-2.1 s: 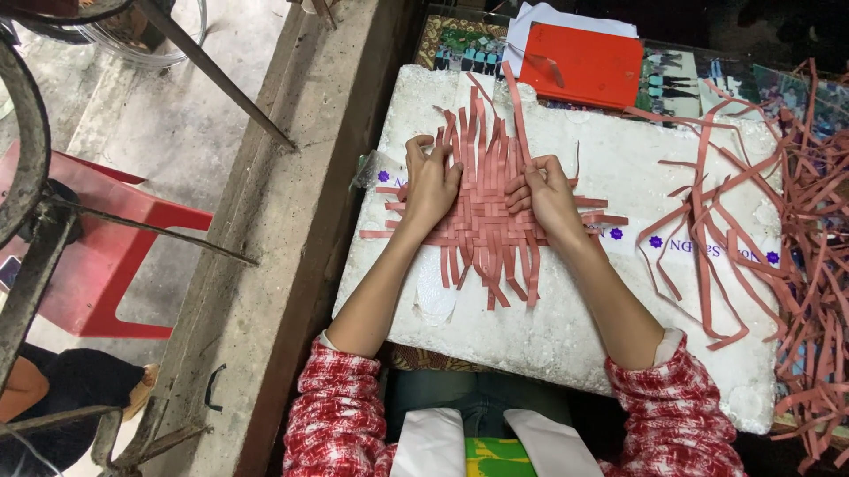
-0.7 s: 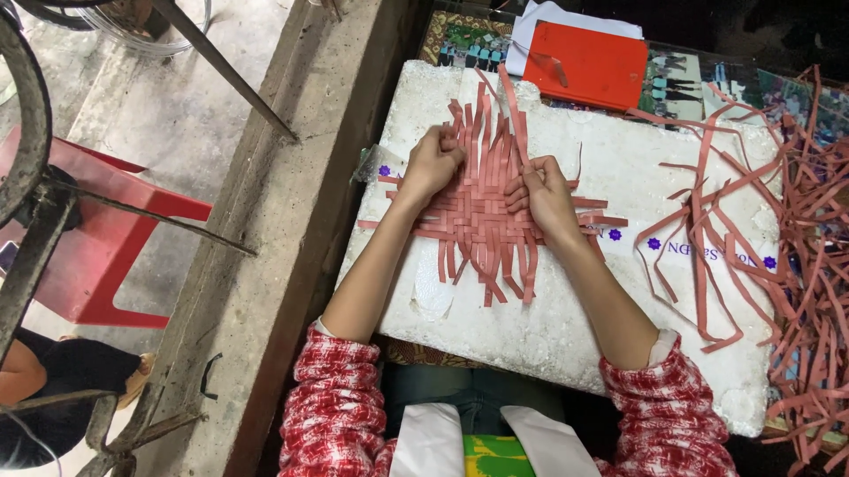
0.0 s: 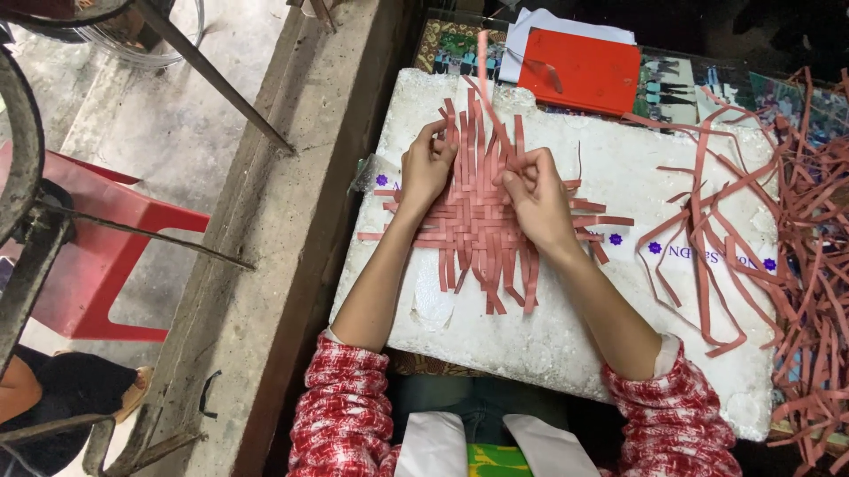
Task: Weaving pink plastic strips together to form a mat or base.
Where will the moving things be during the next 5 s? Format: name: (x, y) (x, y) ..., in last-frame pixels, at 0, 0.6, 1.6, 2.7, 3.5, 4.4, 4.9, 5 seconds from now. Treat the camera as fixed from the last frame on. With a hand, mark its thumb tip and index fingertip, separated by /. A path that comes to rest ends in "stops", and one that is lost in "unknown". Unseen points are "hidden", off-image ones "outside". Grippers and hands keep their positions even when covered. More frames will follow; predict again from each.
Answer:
long pink plastic strip: (501, 135) (464, 113) (476, 116) (478, 110) (497, 111) (485, 132) (514, 103) (496, 107)
left hand: (453, 147)/(444, 126) (455, 147)/(450, 136) (467, 137)/(462, 131) (444, 128)/(445, 139) (476, 141)/(474, 117) (474, 128)/(476, 116) (441, 130)/(434, 111) (423, 133)/(415, 122)
right hand: (507, 175)/(513, 163) (458, 135)/(453, 143) (458, 148)/(460, 140) (465, 151)/(469, 137) (484, 133)/(485, 133) (484, 140)/(485, 150) (495, 133)/(503, 117) (478, 145)/(483, 133)

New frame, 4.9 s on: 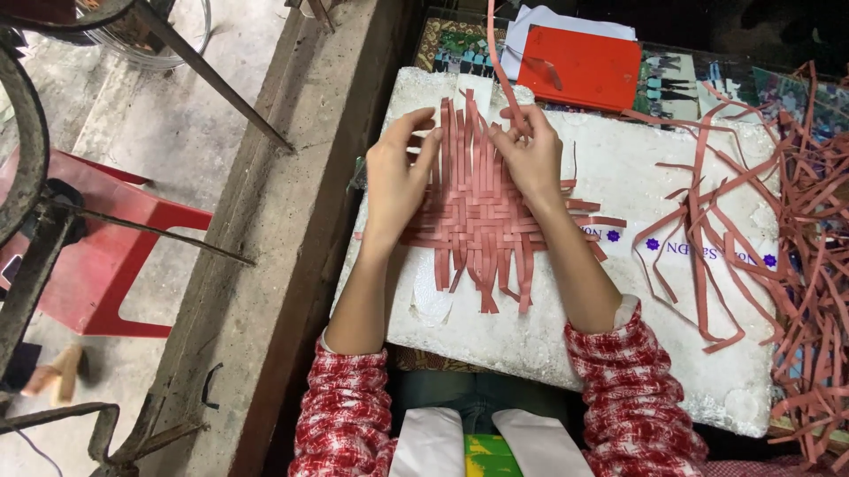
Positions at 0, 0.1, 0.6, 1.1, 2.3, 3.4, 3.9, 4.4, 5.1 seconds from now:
long pink plastic strip: (512, 101) (494, 105) (552, 87) (483, 137) (465, 132) (512, 125) (512, 116) (541, 107) (519, 119)
left hand: (439, 129)/(431, 110) (420, 132)/(412, 121) (441, 142)/(447, 136) (461, 163)/(453, 148) (465, 165)/(453, 152) (473, 166)/(475, 155) (489, 173)/(482, 159) stops
right hand: (494, 131)/(502, 115) (477, 144)/(481, 131) (559, 105)/(541, 104) (483, 155)/(479, 151) (474, 157)/(465, 157) (517, 148)/(508, 144) (515, 129)/(508, 130) (547, 122)/(539, 125) (528, 137)/(520, 136)

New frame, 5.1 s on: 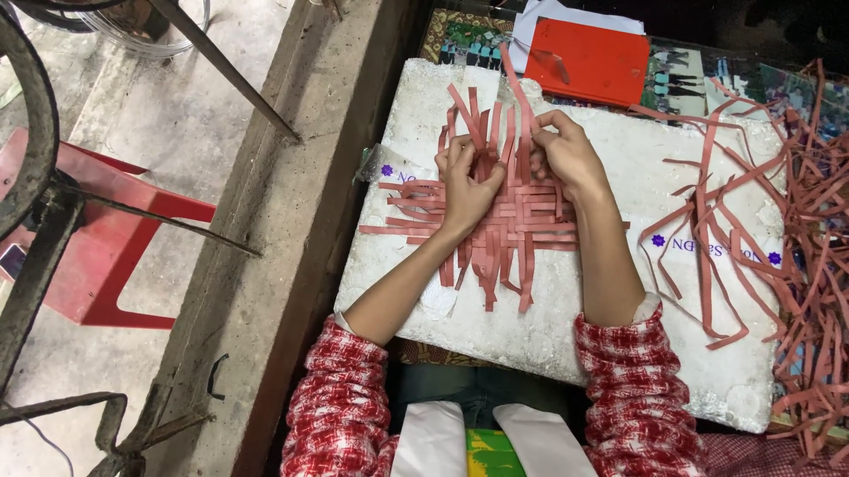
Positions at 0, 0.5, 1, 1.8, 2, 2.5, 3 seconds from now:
long pink plastic strip: (527, 114) (497, 148) (491, 151) (488, 146) (489, 150) (492, 152) (492, 157)
left hand: (500, 169)/(493, 152) (501, 168)/(491, 158) (489, 154)/(469, 128) (449, 140)/(455, 123) (447, 152)/(450, 137) (469, 158)/(464, 129) (499, 234)/(477, 155)
right hand: (536, 132)/(528, 131) (515, 151)/(500, 144) (526, 158)/(514, 136) (543, 150)/(537, 148) (540, 151)/(534, 150) (539, 152)/(532, 151) (537, 157)/(528, 158)

